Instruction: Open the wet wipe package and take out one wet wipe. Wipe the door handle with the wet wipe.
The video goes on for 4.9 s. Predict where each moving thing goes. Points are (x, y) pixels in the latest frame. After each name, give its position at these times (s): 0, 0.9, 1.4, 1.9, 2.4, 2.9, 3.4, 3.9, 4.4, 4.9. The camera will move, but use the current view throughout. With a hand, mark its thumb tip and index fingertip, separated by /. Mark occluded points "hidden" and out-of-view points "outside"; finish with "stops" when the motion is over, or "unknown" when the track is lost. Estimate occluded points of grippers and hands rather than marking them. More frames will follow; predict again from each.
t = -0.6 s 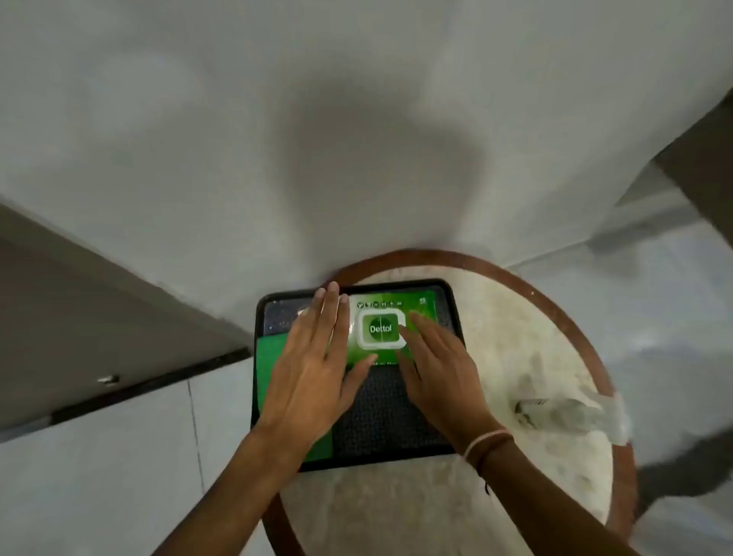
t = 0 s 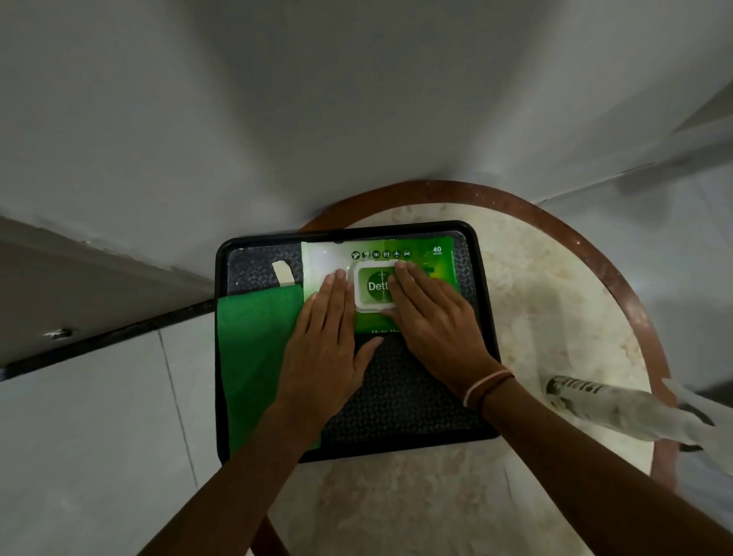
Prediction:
green Dettol wet wipe package: (379, 287) (382, 290) (355, 297) stops
left hand: (378, 335)/(341, 284) (357, 302)/(357, 295) (114, 346)/(152, 344) unknown
right hand: (392, 305)/(404, 277) (387, 232)/(385, 236) (307, 282)/(313, 211) unknown

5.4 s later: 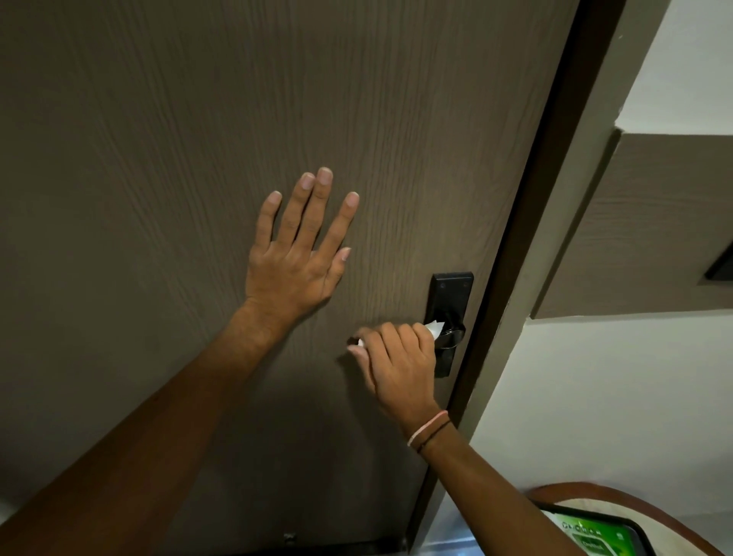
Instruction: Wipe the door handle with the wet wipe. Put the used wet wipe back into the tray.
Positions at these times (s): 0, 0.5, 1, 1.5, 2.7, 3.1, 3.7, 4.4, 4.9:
white wet wipe: (412, 332) (395, 340) (385, 334) (396, 335) (368, 337) (431, 339) (380, 343) (509, 465) (647, 536)
left hand: (343, 241)/(344, 192) (339, 240)/(341, 190) (340, 240)/(343, 191) (342, 240)/(345, 192) (339, 240)/(340, 190) (339, 241)/(340, 192) (337, 248)/(337, 195) (508, 478)/(498, 436) (619, 531)/(624, 532)
right hand: (356, 342)/(369, 333) (398, 348)/(398, 327) (352, 342)/(357, 334) (344, 372)/(365, 317) (354, 354)/(349, 320) (417, 365)/(428, 318) (360, 385)/(355, 335) (529, 440)/(519, 440) (694, 542)/(668, 536)

